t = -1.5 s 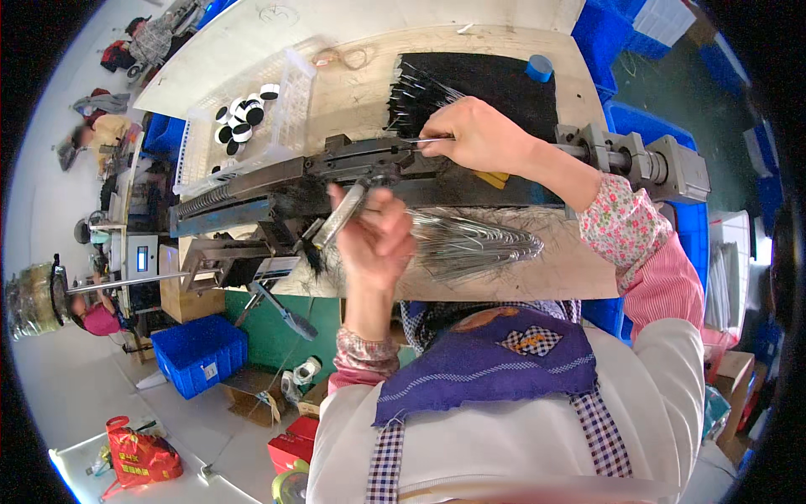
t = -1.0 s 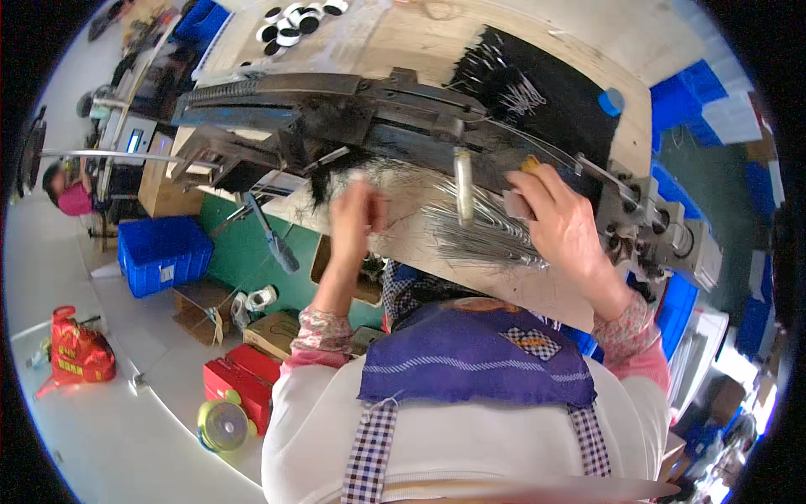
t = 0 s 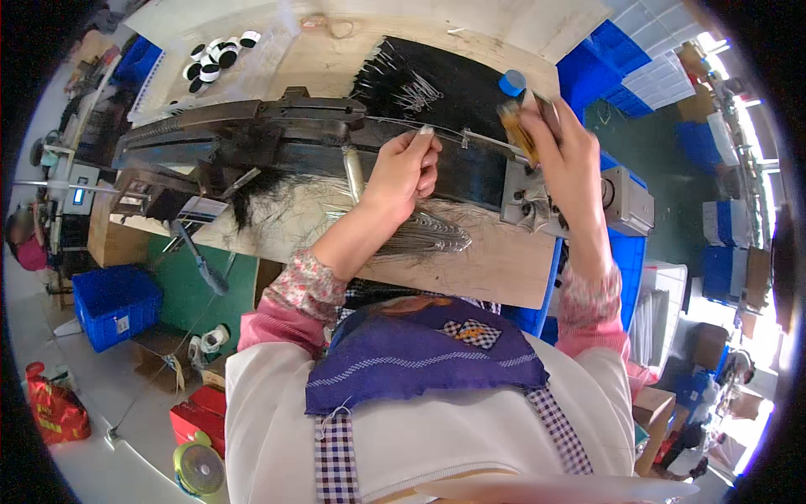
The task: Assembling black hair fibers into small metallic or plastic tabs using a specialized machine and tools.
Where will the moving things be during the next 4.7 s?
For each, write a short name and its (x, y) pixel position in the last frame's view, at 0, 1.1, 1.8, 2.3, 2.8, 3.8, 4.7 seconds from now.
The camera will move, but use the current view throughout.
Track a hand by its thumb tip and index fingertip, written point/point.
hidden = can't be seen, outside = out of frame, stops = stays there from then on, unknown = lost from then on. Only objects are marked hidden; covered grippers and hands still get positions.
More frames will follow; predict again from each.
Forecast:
yellow slotted holder: (516, 131) (398, 124) (402, 124) (404, 125) (401, 125) (415, 135) (414, 161)
flat metal comb plate: (548, 116) (438, 74) (414, 117) (404, 114) (402, 114) hidden hidden
blue-handled lever: (212, 277) (212, 277) (212, 277) (212, 277) (212, 277) (212, 277) (183, 287)
tuft of black fibers: (426, 126) (401, 126) (396, 122) hidden hidden (412, 124) hidden
left hand: (431, 129)/(436, 149) (337, 114)/(417, 118) (349, 123)/(409, 119) (347, 118)/(412, 116) (346, 116)/(407, 113) (378, 129)/(405, 129) (194, 279)/(159, 283)
right hand: (527, 115)/(531, 112) (450, 87)/(446, 61) (441, 127)/(432, 119) (429, 117)/(418, 109) (427, 116)/(420, 110) (453, 180)/(450, 159) (477, 197)/(478, 183)

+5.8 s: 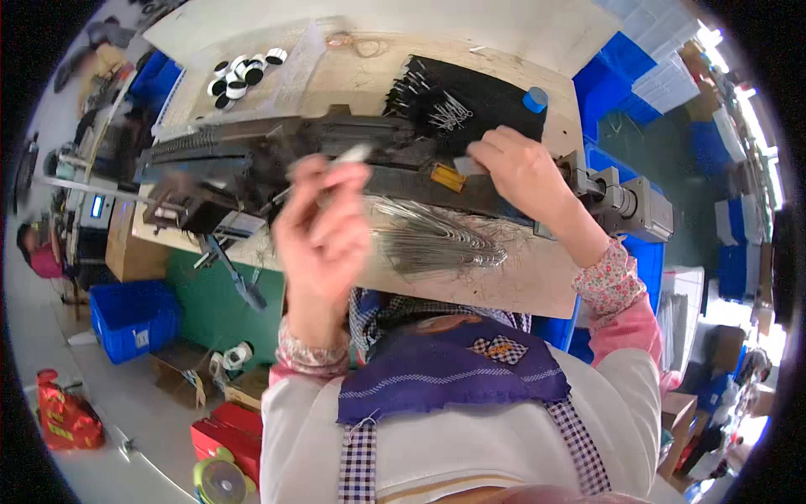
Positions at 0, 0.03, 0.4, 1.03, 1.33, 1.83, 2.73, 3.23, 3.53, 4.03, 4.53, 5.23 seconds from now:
yellow slotted holder: (447, 178) (447, 178) (447, 178) (447, 178) (447, 178) (447, 175) (554, 208) (456, 148) (451, 144) (438, 140) (437, 140) (427, 134)
flat metal comb plate: (467, 165) (469, 175) (454, 159) (430, 135) (433, 139) (484, 153) (580, 190) (464, 122) (461, 115) (453, 123) (445, 131) hidden
silver clamp lever: (351, 157) (332, 168) (329, 178) (329, 178) (377, 180) (410, 192) stops
U-shaped metal wire: (499, 186) (499, 186) (504, 177) (425, 127) (438, 129) (450, 141) stops
tuft of black fibers: hidden hidden hidden hidden hidden (283, 212) (459, 141) (437, 137) (448, 145) (438, 141) hidden hidden
left hand: (317, 173)/(328, 159) (281, 176)/(287, 156) (481, 191)/(478, 189) (400, 202)/(407, 198) (377, 152)/(422, 168) (264, 206)/(286, 214) (464, 146)/(471, 163) (439, 147)/(451, 158) (428, 136)/(477, 142) (384, 145)/(448, 141) (386, 136)/(447, 134) (377, 132)/(426, 150)
right hand: (493, 169)/(478, 155) (492, 173)/(477, 160) (476, 116)/(477, 101) (421, 142)/(419, 129) (427, 143)/(425, 136) (456, 175)/(458, 160) (561, 189)/(562, 184) (460, 137)/(451, 127) (459, 130)/(449, 127) (476, 125)/(464, 115) (467, 130)/(461, 125) (451, 159)/(450, 142)

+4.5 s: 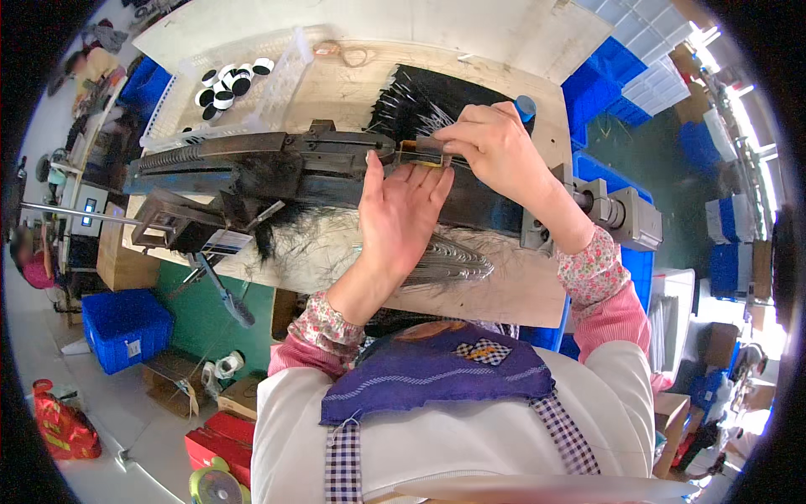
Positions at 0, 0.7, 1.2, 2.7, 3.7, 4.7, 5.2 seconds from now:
yellow slotted holder: (422, 156) (413, 152) (457, 191) (455, 189) (455, 189) (453, 187) (482, 244)
flat metal comb plate: (431, 147) hidden hidden (455, 172) (446, 163) (437, 228) hidden
U-shaped metal wire: hidden hidden hidden (420, 206) (437, 163) (443, 166) (443, 166)
left hand: (371, 153)/(432, 150) (362, 149)/(410, 169) (440, 188)/(451, 188) (432, 231)/(443, 246) (410, 171)/(417, 166) (286, 223)/(301, 232) (263, 221)/(280, 223)
right hand: (453, 147)/(447, 141) (436, 177)/(436, 159) (473, 282)/(466, 272) (477, 174)/(468, 164) (448, 175)/(449, 161) (448, 222)/(438, 205) (490, 237)/(496, 229)

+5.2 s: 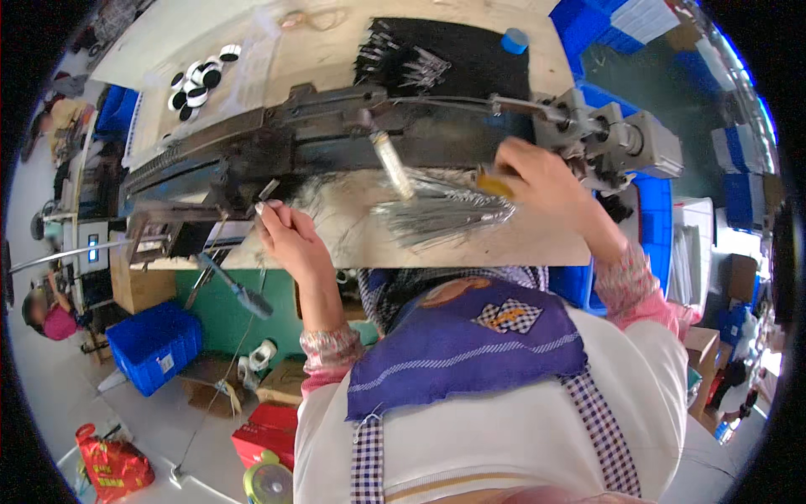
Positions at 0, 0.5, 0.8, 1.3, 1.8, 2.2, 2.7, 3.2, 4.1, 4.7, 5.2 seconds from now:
yellow slotted holder: (495, 185) (536, 189) (498, 152) (434, 101) (417, 104) (411, 102) (401, 92) (400, 93) (397, 94) (452, 137) (452, 137)
flat metal comb plate: hidden hidden hidden (435, 63) (425, 80) (416, 90) (394, 109) (415, 91) hidden hidden (504, 192)
blue-handled lever: (253, 302) (253, 302) (253, 302) (253, 302) (253, 302) (253, 302) (253, 302) (253, 302) (253, 302) (253, 302) (203, 331)
tuft of black fibers: (268, 197) (423, 98) (418, 101) (425, 101) (416, 103) (407, 99) hidden hidden hidden hidden hidden
left hand: (258, 206)/(276, 203) (432, 101)/(446, 117) (420, 104)/(436, 117) (409, 95)/(456, 89) (361, 115)/(428, 93) (363, 113)/(423, 94) (359, 107)/(425, 89) unknown
right hand: (502, 177)/(508, 167) (539, 181)/(538, 167) (429, 96)/(414, 93) (436, 88)/(420, 86) (451, 85)/(438, 75) (440, 92)/(427, 85) (427, 109)/(411, 107) (441, 89)/(428, 84) (432, 114)/(425, 97) (480, 228)/(471, 219) (497, 201)/(490, 186)

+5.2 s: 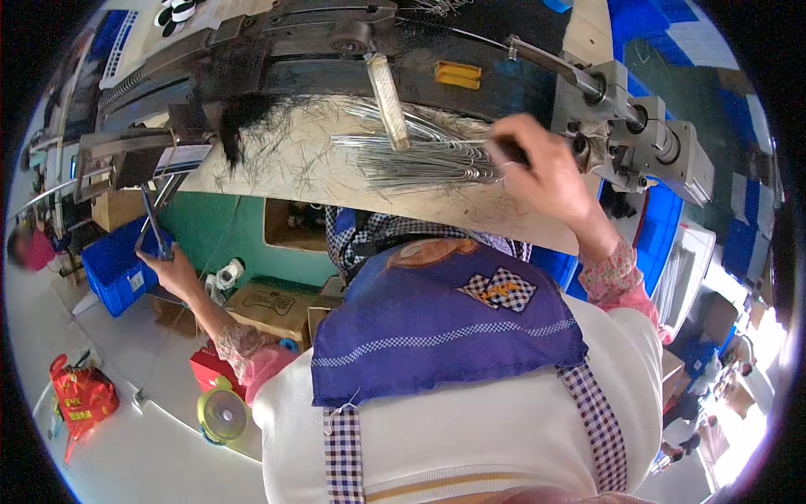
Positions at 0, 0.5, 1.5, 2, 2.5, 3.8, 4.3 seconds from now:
flat metal comb plate: (509, 151) (548, 93) hidden hidden hidden (435, 154) (404, 154)
silver clamp lever: (388, 102) (388, 102) (388, 102) (388, 102) (266, 84) (368, 95) (368, 95)
blue-handled lever: (164, 249) (205, 225) stops
bunch of small black brushes: outside outside outside hidden hidden outside (397, 11)
U-shaped metal wire: (458, 30) (450, 19) (435, 1) hidden hidden hidden hidden
U-shaped metal wire: (476, 141) (460, 115) (477, 143) (416, 12) hidden (447, 31) (447, 31)
left hand: (175, 241)/(139, 250) (454, 168)/(455, 126) (469, 157)/(462, 156) (394, 26)/(377, 15) (289, 67)/(306, 89) (385, 161)/(389, 161) (380, 159)/(398, 150)
right hand: (498, 159)/(493, 140) (493, 87)/(477, 72) outside (431, 26)/(428, 20) (371, 22)/(369, 11) (457, 9)/outside (440, 41)/outside

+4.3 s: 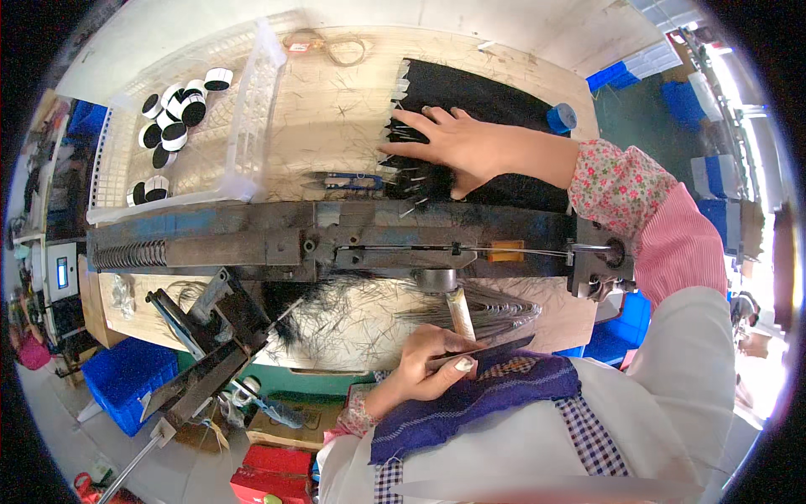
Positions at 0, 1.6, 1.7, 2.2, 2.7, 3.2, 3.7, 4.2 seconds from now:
yellow slotted holder: (506, 251) (506, 251) (506, 251) (506, 251) (506, 251) (495, 235) (499, 243) hidden
flat metal comb plate: (485, 352) (524, 337) (530, 337) (539, 334) (520, 271) (498, 213) (498, 223) hidden
bunch of small black brushes: (417, 159) (625, 256) (610, 254) (610, 260) hidden hidden hidden hidden
tuft of black fibers: hidden hidden hidden hidden hidden hidden (359, 312) (512, 229)
left hand: (469, 362)/(474, 344) (519, 333)/(511, 371) (529, 333)/(514, 376) (541, 324)/(527, 362) (549, 358)/(541, 345) (270, 312)/(294, 302) (374, 323)/(391, 321) (520, 233)/(523, 256)
right hand: (463, 193)/(390, 148) (612, 267)/(632, 251) (599, 265)/(618, 250) (610, 272)/(626, 254) (540, 363)/(529, 334) (505, 221)/(510, 211) (506, 232)/(509, 222) (516, 257)/(516, 249)

